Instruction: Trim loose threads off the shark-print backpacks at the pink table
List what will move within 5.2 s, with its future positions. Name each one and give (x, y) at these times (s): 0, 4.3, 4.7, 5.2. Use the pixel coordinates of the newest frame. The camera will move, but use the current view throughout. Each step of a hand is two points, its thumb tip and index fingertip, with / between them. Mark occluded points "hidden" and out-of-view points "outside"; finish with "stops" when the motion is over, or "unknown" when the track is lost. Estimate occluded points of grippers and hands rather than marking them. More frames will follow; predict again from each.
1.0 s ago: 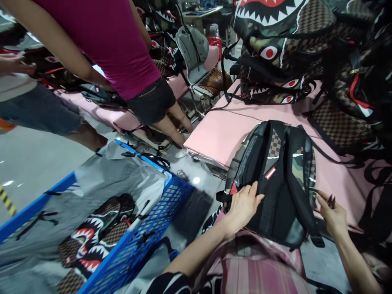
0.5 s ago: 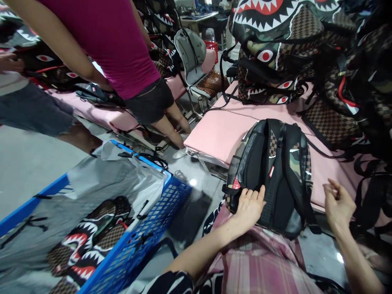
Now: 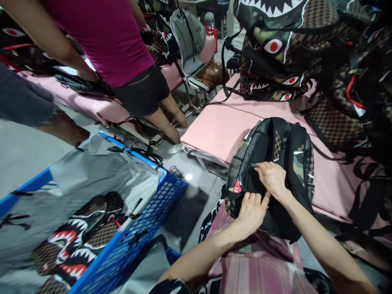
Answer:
shark-print backpack with black padded back: (271, 176) (293, 194) (310, 202) (299, 198)
small black thread snips: (255, 166) hidden outside (385, 290)
left hand: (267, 207)/(269, 193) (331, 214)/(333, 198) (362, 244)/(355, 231) (239, 191)/(231, 182)
right hand: (258, 168)/(258, 166) (324, 228)/(319, 227) (382, 257)/(359, 238) (367, 280)/(350, 261)

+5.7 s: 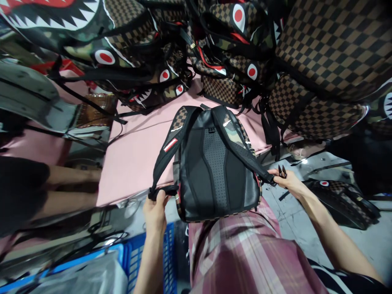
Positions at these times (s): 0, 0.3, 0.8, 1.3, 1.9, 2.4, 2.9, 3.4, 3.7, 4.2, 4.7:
shark-print backpack with black padded back: (214, 163) (217, 163) (220, 160) (222, 160) (221, 160) (222, 159) (220, 159) (218, 163) (221, 163) (215, 163) (214, 162)
small black thread snips: (282, 172) (268, 156) (263, 157) (263, 157) (260, 154) (255, 155) (279, 155) (290, 182) (278, 171) (274, 170) (273, 182)
left hand: (161, 190)/(160, 188) (204, 175)/(204, 172) (251, 159)/(251, 160) (250, 156)/(250, 159) (249, 158)/(251, 159) (245, 159)/(248, 160) (262, 175)/(262, 174) (172, 191)/(161, 186) (179, 196)/(172, 194) (258, 189)/(255, 179) (257, 179)/(250, 190)
right hand: (272, 177)/(268, 173) (259, 159)/(258, 158) (255, 159)/(256, 163) (258, 160)/(257, 155) (259, 157)/(257, 156) (254, 158)/(252, 156) (274, 157)/(273, 155) (280, 180)/(275, 180) (265, 173)/(264, 170) (258, 174)/(257, 175) (271, 180)/(262, 184)

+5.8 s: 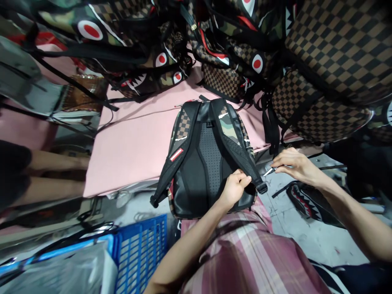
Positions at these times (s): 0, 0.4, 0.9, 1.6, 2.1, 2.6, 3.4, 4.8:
shark-print backpack with black padded back: (210, 158) (210, 159) (211, 158) (210, 159) (210, 159) (210, 159) (212, 162) (210, 133)
small black thread snips: (269, 171) (266, 176) (273, 166) (278, 174) (271, 177) (267, 179) (274, 152) (250, 98)
left hand: (251, 177)/(244, 188) (251, 178)/(243, 188) (251, 178)/(243, 188) (251, 178)/(245, 189) (251, 178)/(246, 189) (251, 179)/(247, 190) (198, 165)/(198, 156) (172, 102)/(173, 104)
right hand: (274, 174)/(270, 170) (271, 178)/(265, 175) (270, 176)/(266, 168) (267, 177)/(265, 175) (275, 179)/(274, 175) (272, 180)/(270, 177) (263, 150)/(266, 135) (241, 97)/(240, 98)

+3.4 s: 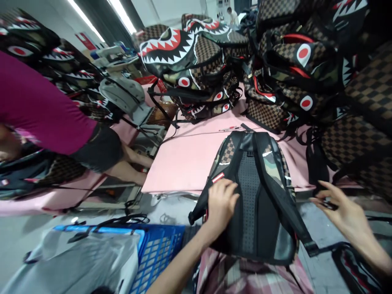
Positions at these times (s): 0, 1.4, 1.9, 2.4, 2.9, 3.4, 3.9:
shark-print backpack with black padded back: (252, 196) (252, 164) (251, 164) (251, 176) (251, 181) (251, 186) hidden
small black thread snips: (328, 204) (297, 136) (291, 133) (286, 130) (293, 139) (333, 247) hidden
left hand: (239, 196)/(240, 186) (223, 133)/(223, 133) (222, 122)/(225, 123) (220, 125)/(223, 128) (212, 193)/(209, 189) (195, 226)/(191, 223) unknown
right hand: (312, 199)/(317, 181) (287, 134)/(285, 134) (281, 128)/(280, 129) (278, 130)/(278, 131) (285, 139)/(286, 143) (317, 252)/(319, 252) unknown

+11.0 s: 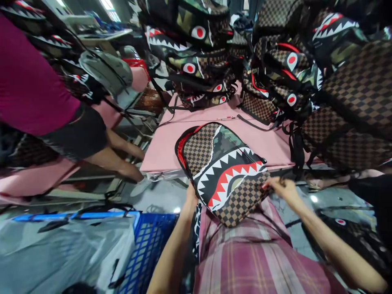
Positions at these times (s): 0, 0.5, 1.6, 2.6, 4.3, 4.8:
shark-print backpack with red lining: (225, 171) (227, 173) (237, 167) (238, 163) (239, 165) (235, 163)
small black thread snips: (281, 182) (271, 187) (264, 137) (254, 133) (275, 148) (275, 148)
right hand: (269, 182)/(266, 186) (265, 182)/(261, 184) (263, 140)/(264, 138) (255, 136)/(254, 136) (242, 155)/(240, 156) unknown

